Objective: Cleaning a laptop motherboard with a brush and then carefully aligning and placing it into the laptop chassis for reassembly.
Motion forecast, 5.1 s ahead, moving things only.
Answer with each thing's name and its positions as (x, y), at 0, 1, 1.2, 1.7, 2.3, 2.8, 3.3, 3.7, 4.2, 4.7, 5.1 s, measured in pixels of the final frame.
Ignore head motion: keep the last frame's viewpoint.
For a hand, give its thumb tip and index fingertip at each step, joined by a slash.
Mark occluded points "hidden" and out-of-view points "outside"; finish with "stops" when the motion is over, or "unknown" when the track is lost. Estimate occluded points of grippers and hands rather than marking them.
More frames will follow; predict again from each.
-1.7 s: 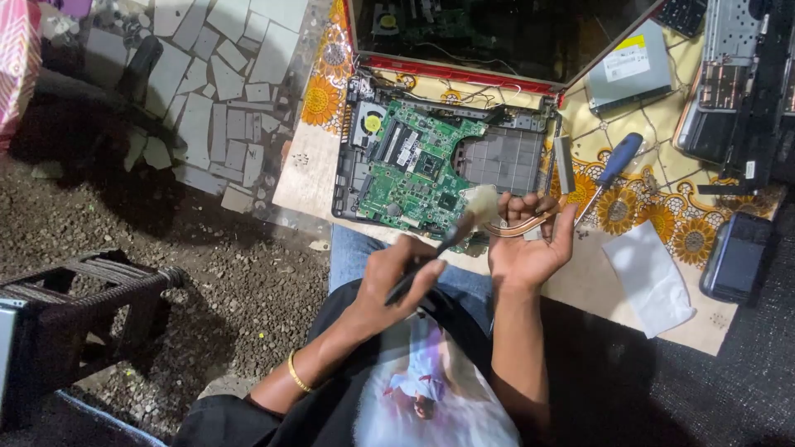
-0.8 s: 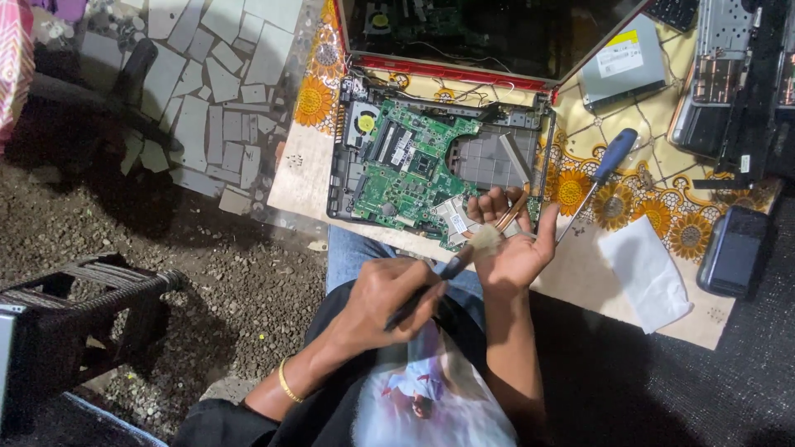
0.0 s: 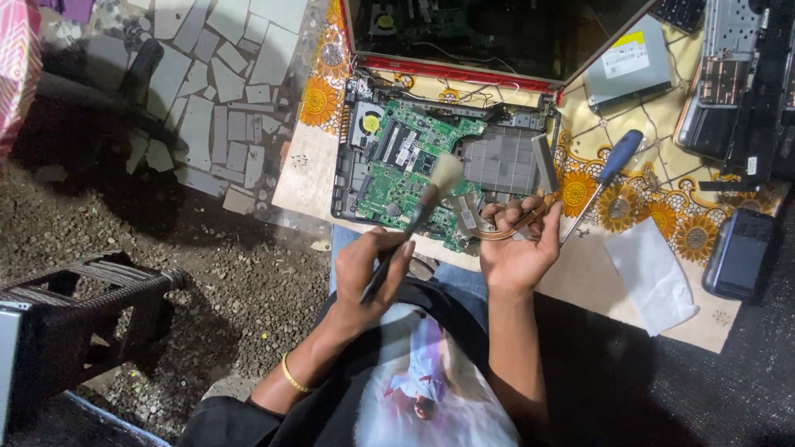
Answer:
paintbrush with dark handle: (417, 216) (440, 261) (440, 257) (430, 228) (408, 189) (387, 211) (399, 227) (380, 206) (398, 244) (377, 219) (421, 268)
heatsink with copper heat pipe: (524, 222) (526, 222) (528, 220) (526, 218) (496, 217) (518, 230) (522, 232) (518, 251) (551, 240) (527, 253) (534, 240)
left hand: (409, 246)/(409, 243) (439, 282)/(430, 290) (435, 276)/(435, 281) (426, 264)/(425, 262) (396, 224)/(399, 217) (372, 215)/(376, 223) (364, 209)/(365, 231) (378, 183)/(376, 201) (384, 215)/(368, 235) (351, 193)/(350, 219) (381, 327)/(386, 306)
right hand: (562, 207)/(529, 205) (575, 208)/(543, 200) (578, 207)/(543, 199) (573, 205)/(535, 201) (517, 207)/(482, 226) (498, 220)/(496, 243) (496, 234)/(499, 250) (482, 269)/(495, 276) (487, 288)/(505, 285) (479, 280)/(495, 287) (541, 225)/(536, 265)

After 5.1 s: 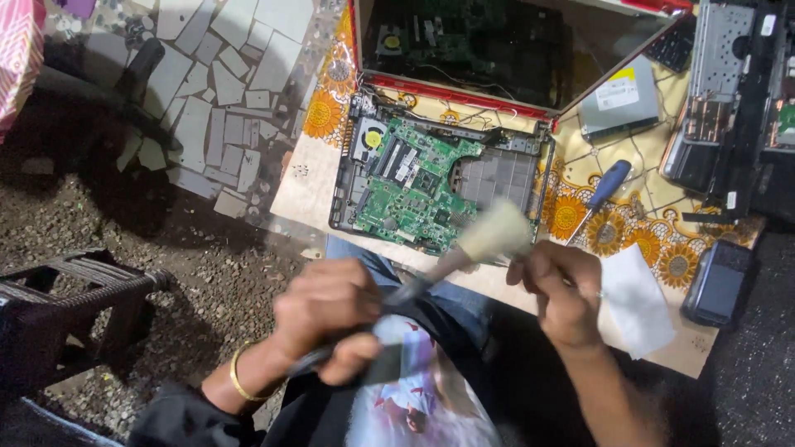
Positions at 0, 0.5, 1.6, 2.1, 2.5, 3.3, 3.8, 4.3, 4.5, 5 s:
paintbrush with dark handle: (422, 286) (439, 269) (415, 237) (418, 268) (421, 267) (426, 246) (417, 256) (428, 242) (373, 166) (506, 222)
heatsink with copper heat pipe: (528, 263) (483, 263) (466, 260) (475, 261) (475, 266) (481, 249) (480, 263) (491, 230) (516, 236) (569, 256)
left hand: (382, 342)/(386, 322) (415, 302)/(425, 296) (361, 290)/(397, 281) (394, 298)/(398, 301) (398, 298)/(402, 304) (402, 277)/(412, 282) (394, 271)/(404, 281) (412, 269)/(419, 274) (361, 199)/(376, 191) (491, 242)/(489, 227)
right hand: (536, 249)/(529, 287) (529, 230)/(523, 263) (515, 230)/(506, 264) (513, 234)/(506, 260) (523, 237)/(502, 259) (536, 224)/(517, 261) (518, 244)/(503, 264) (527, 226)/(491, 226) (565, 224)/(517, 243) (621, 239)/(589, 229)

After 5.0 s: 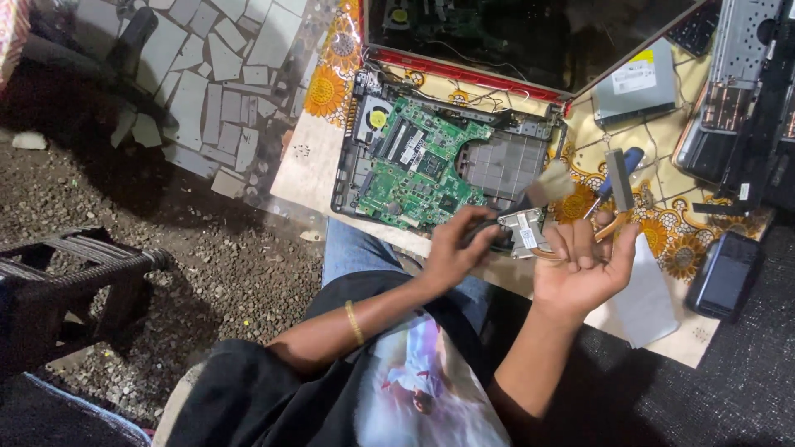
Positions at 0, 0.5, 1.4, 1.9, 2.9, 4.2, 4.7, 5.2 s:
paintbrush with dark handle: (515, 209) (530, 171) stops
heatsink with copper heat pipe: (581, 246) (591, 252) (467, 169) (472, 189) (452, 186) (452, 193) stops
left hand: (499, 229)/(497, 213) (507, 258)/(514, 246) (416, 177)/(416, 164) (419, 167)/(427, 158) (415, 176)/(425, 141) (417, 172)/(432, 149) (410, 182)/(415, 168) (413, 174)/(419, 164)
right hand: (637, 230)/(603, 218) (642, 234)/(614, 228) (476, 168)/(489, 160) (491, 193)/(486, 191) (454, 203)/(455, 199) (480, 183)/(489, 188) stops

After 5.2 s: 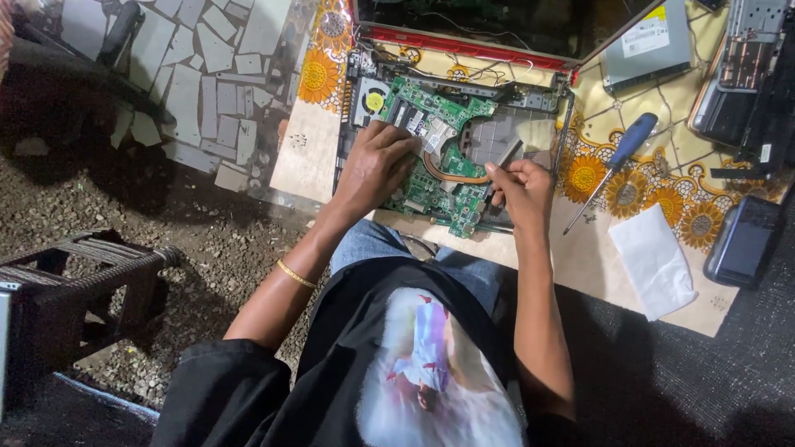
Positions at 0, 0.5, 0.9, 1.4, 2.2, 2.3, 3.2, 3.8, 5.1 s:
left hand: (414, 158)/(419, 148) (405, 148)/(414, 133) (405, 152)/(416, 146) (416, 164)/(420, 153) (416, 168)/(421, 158) (416, 166)/(421, 156) (415, 169)/(423, 160) (417, 168)/(425, 155) (420, 171)/(426, 163)
right hand: (487, 164)/(496, 173) (488, 164)/(495, 179) (485, 170)/(492, 182) (491, 154)/(503, 159) (494, 151)/(503, 153) (494, 151)/(504, 154) (492, 155)/(504, 159) (490, 153)/(502, 158) (499, 152)/(510, 155)

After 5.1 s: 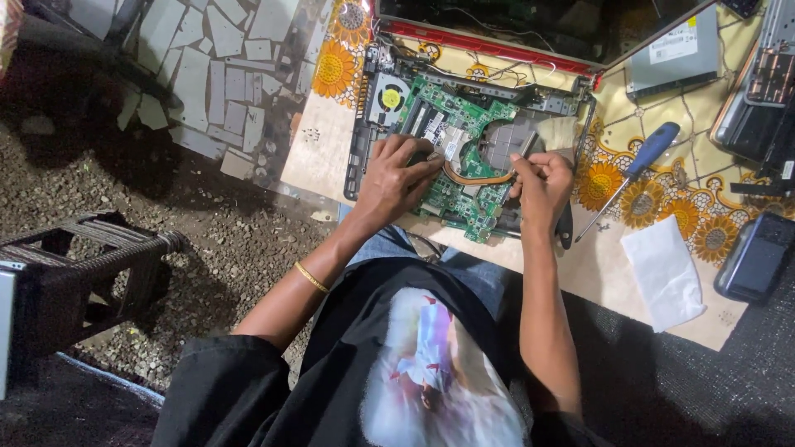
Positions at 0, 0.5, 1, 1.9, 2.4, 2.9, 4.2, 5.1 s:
left hand: (435, 172)/(441, 165) (434, 173)/(446, 163) (432, 174)/(448, 161) (432, 177)/(451, 160) (433, 176)/(450, 163) (437, 180)/(450, 165) (437, 175)/(452, 155) (438, 177)/(455, 144)
right hand: (515, 156)/(526, 160) (516, 154)/(525, 160) (517, 159)/(527, 163) (513, 178)/(522, 185) (508, 186)/(521, 192) (507, 184)/(521, 192) (511, 172)/(537, 167) (511, 173)/(527, 172)

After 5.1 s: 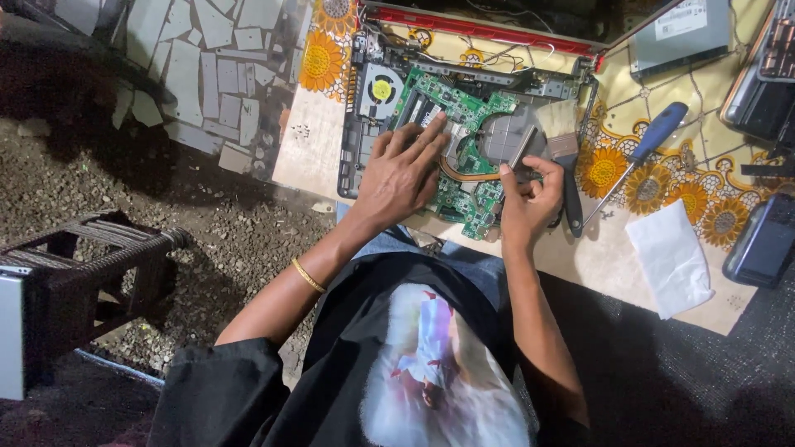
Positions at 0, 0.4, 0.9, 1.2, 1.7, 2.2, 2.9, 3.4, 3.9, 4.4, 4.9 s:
heatsink with copper heat pipe: (470, 178) (470, 177) (462, 172) stops
left hand: (433, 173)/(449, 137) (433, 174)/(454, 135) (418, 170)/(443, 135) (392, 161)/(402, 147) (415, 175)/(421, 148) (414, 176)/(424, 145) (412, 180)/(427, 154) stops
right hand: (508, 166)/(525, 163) (508, 168)/(524, 164) (448, 160)/(457, 124) (442, 160)/(456, 124) (439, 157)/(458, 120) (443, 158)/(459, 123) (442, 165)/(458, 127) (439, 165)/(458, 125) (441, 166)/(457, 126) (441, 170)/(461, 122) (446, 165)/(461, 118)

